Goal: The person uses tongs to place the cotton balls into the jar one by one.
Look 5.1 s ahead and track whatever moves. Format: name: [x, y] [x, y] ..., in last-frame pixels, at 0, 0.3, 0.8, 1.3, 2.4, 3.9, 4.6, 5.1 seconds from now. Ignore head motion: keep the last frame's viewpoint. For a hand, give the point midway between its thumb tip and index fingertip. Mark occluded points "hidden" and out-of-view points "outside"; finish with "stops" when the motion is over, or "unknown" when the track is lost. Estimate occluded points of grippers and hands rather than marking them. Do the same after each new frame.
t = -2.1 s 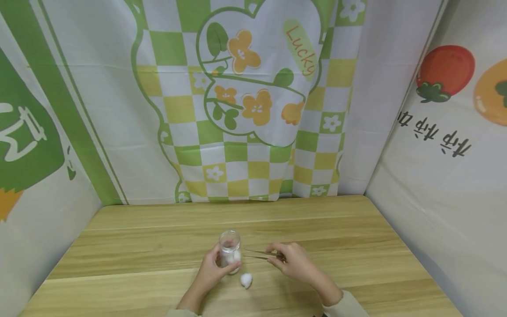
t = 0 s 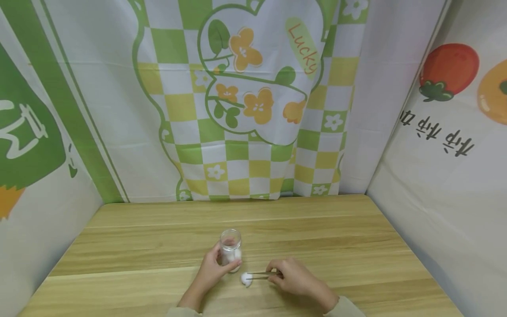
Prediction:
metal tongs: [265, 275] [265, 276] [266, 275] [266, 270] [267, 258] [255, 239] stops
white cotton ball: [246, 279] [246, 279] [247, 279] [248, 274] [248, 260] [234, 239] [231, 237] hidden
right hand: [259, 273] [260, 275] [260, 274] [261, 270] [263, 259] [251, 240] stops

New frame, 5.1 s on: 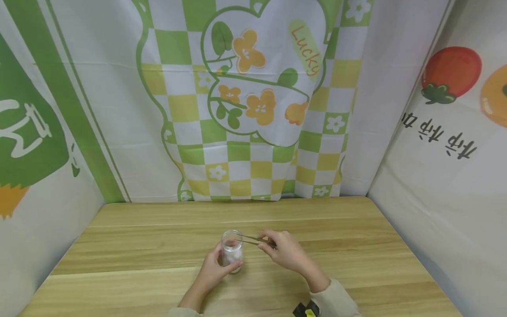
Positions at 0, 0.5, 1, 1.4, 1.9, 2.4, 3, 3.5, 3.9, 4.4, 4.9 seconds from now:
metal tongs: [255, 240] [257, 238] [262, 237] [266, 238] [272, 235] [275, 236] [278, 239] [279, 241] [280, 245] [280, 247] [277, 260]
right hand: [251, 241] [253, 239] [258, 239] [261, 239] [267, 234] [270, 235] [271, 239] [270, 242] [269, 241] [269, 243] [268, 249]

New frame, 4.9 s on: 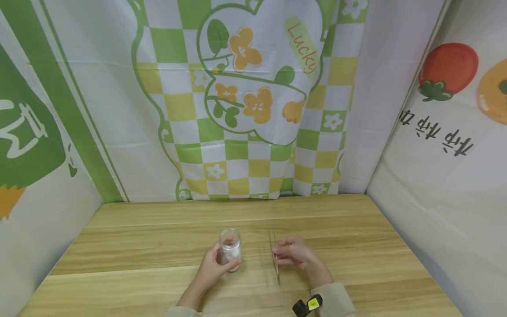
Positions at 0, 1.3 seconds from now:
right hand: [266, 247] [264, 259]

